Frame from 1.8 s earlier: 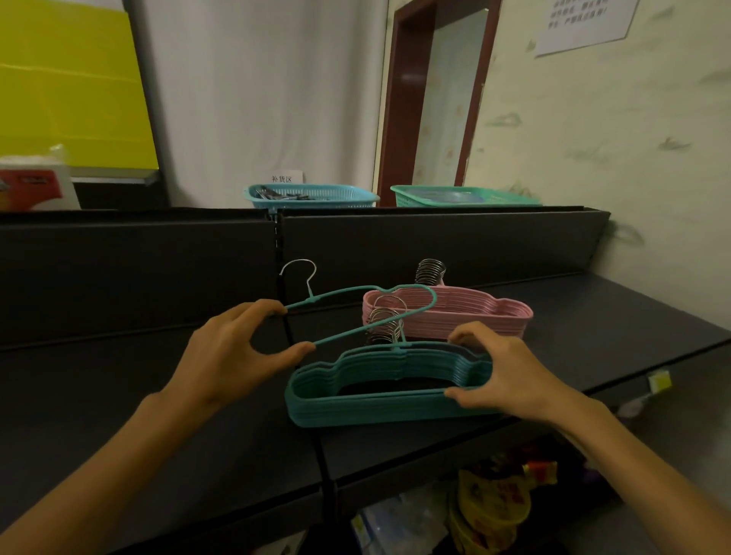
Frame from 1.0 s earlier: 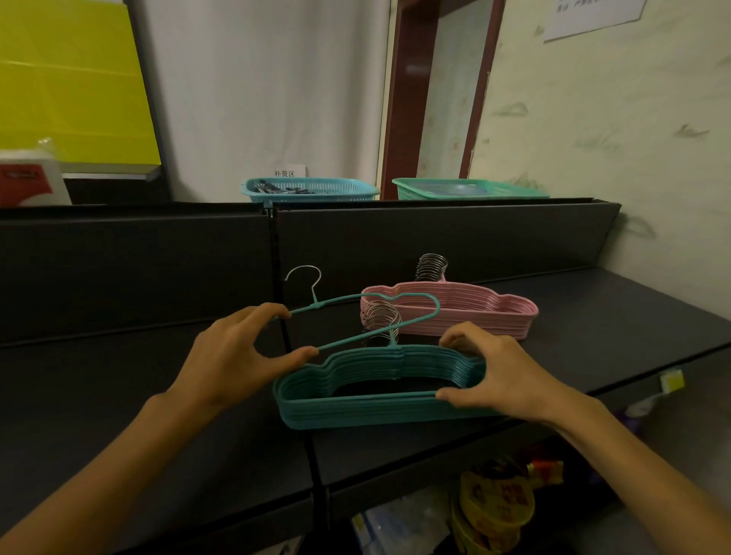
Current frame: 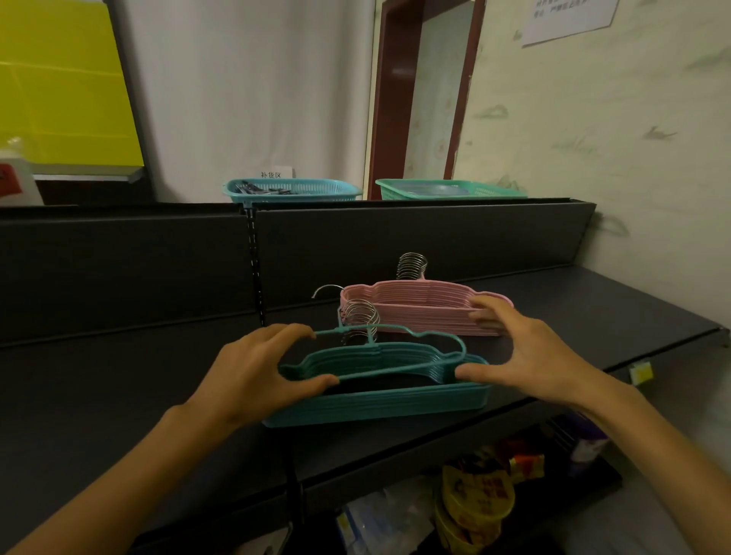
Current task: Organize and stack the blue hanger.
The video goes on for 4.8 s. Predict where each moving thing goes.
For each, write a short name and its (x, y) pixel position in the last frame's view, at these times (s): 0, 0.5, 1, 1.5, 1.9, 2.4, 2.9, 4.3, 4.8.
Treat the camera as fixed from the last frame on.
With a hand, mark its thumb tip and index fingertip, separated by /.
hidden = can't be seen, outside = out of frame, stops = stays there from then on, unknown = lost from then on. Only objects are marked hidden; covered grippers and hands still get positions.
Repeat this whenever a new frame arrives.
teal hanger: (347, 352) (377, 366) hidden hidden hidden hidden hidden hidden hidden
left hand: (332, 382)/(319, 333) (372, 395)/(353, 345) (367, 399)/(347, 344) (316, 374)/(325, 360) (327, 411)/(324, 356) (318, 432)/(322, 374) (322, 433)/(320, 379) (328, 411)/(332, 357) (37, 401)/(56, 338)
right hand: (457, 377)/(463, 295) (453, 407)/(444, 322) (444, 395)/(439, 328) (433, 363)/(423, 350) (424, 408)/(421, 349) (433, 411)/(421, 355) (436, 415)/(421, 363) (405, 403)/(398, 345) (148, 348)/(154, 272)

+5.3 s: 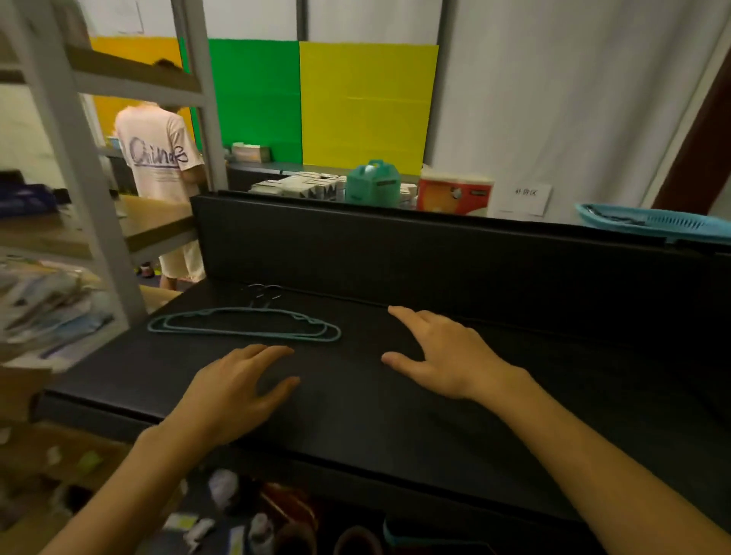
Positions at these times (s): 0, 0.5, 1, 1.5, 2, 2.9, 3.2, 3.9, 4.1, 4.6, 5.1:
teal hanger: (254, 325) (254, 325) (290, 322) (355, 323) (477, 340) outside outside outside hidden hidden hidden
teal hanger: (238, 324) (238, 324) (249, 326) (250, 328) (363, 327) (668, 341) (687, 331) (724, 347) (729, 353) outside outside
left hand: (298, 379)/(297, 339) (210, 339)/(212, 309) (216, 329)/(213, 288) (234, 336)/(234, 295) (352, 339)/(351, 293) outside/(702, 336) outside/(730, 327) outside outside outside outside
right hand: (381, 353)/(386, 299) (255, 342)/(283, 299) (281, 333)/(306, 293) (343, 343)/(377, 307) (483, 377)/(521, 323) outside outside outside outside outside outside

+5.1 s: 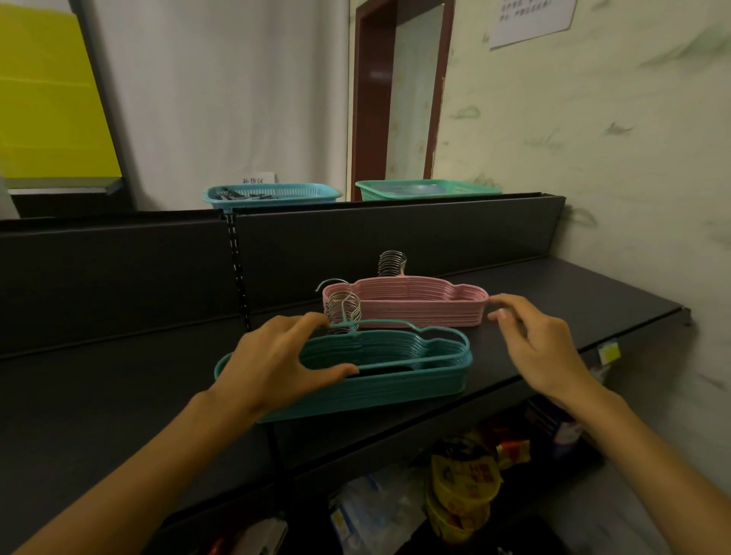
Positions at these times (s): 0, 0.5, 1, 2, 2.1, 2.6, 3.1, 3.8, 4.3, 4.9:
stack of teal hangers: (360, 377) (360, 377) (360, 377) (360, 377) (360, 377) (360, 377) (360, 375) (364, 381) (345, 391) (345, 391)
left hand: (355, 370)/(332, 323) (367, 377)/(343, 331) (339, 392)/(324, 330) (308, 408)/(306, 361) (308, 410)/(305, 362) (297, 414)/(298, 387) (291, 421)/(302, 389) (287, 417)/(292, 395) (346, 352)/(340, 328) (401, 303)/(386, 272)
right hand: (496, 309)/(487, 298) (500, 326)/(484, 310) (410, 381)/(404, 330) (405, 396)/(402, 347) (406, 397)/(406, 352) (422, 395)/(409, 371) (425, 400)/(405, 371) (424, 398)/(408, 377) (426, 364)/(406, 324) (480, 307)/(461, 274)

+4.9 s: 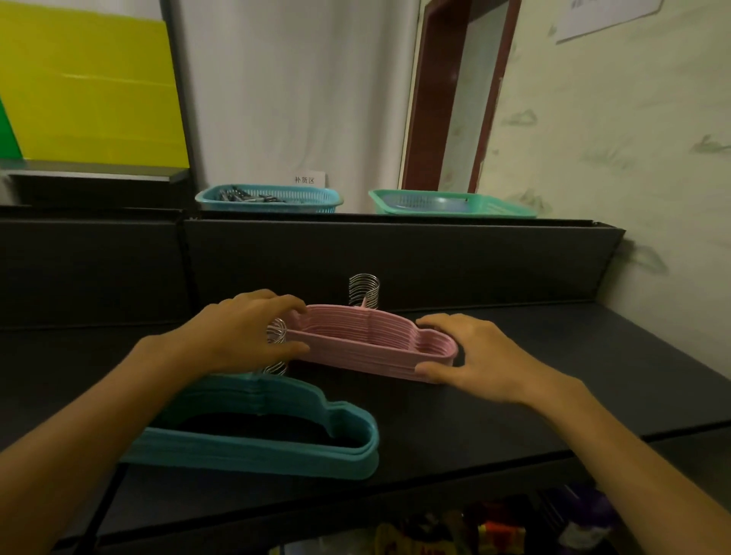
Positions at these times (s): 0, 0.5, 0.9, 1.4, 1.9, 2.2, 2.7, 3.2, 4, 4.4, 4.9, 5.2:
stack of pink hangers: (365, 341) (364, 341) (362, 343) (365, 342) (413, 343) (477, 342) (548, 329) (565, 327) (571, 325) (572, 325) (578, 325) (585, 324)
left hand: (311, 348)/(313, 305) (312, 344)/(315, 331) (315, 344)/(314, 342) (318, 344)/(326, 335) (370, 348)/(382, 335) (437, 355)/(445, 335) (510, 343)/(518, 320) (536, 352)/(532, 329) (544, 349)/(543, 324) (544, 352)/(537, 326) (564, 354)/(549, 323) (591, 326)/(568, 294)
right hand: (415, 370)/(410, 321) (418, 372)/(410, 340) (412, 379)/(408, 354) (415, 377)/(405, 347) (476, 377)/(459, 349) (545, 373)/(523, 349) (616, 353)/(592, 335) (630, 350)/(609, 333) (634, 344)/(612, 329) (632, 345)/(612, 328) (632, 345)/(608, 325) (627, 310)/(599, 287)

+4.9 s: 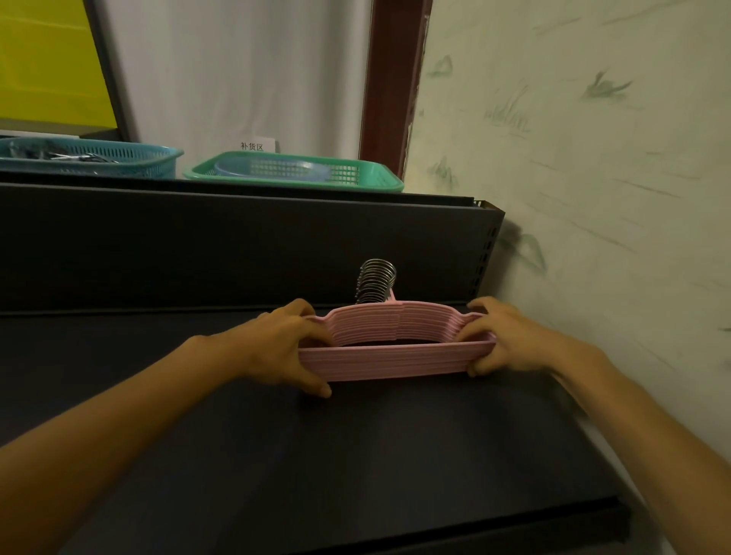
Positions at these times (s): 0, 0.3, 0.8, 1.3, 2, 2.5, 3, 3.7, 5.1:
left hand: (330, 390)/(344, 340) (338, 357)/(351, 302) (154, 350)/(179, 277) outside outside outside outside outside outside
right hand: (466, 373)/(449, 341) (422, 331)/(414, 292) (251, 316)/(262, 249) outside outside outside outside outside outside

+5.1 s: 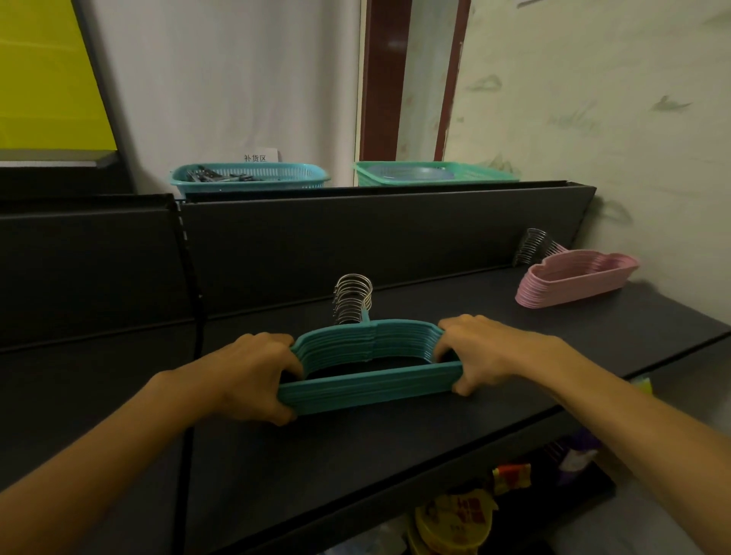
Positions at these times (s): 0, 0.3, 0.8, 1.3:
stack of teal hangers: (370, 366) (400, 334) (416, 316) (420, 314)
left hand: (301, 414)/(310, 382) (360, 370)/(359, 341) (391, 349)/(387, 322) (396, 348)/(398, 314)
right hand: (451, 389)/(428, 361) (477, 346)/(454, 325) (494, 321)/(467, 302) (494, 323)/(466, 302)

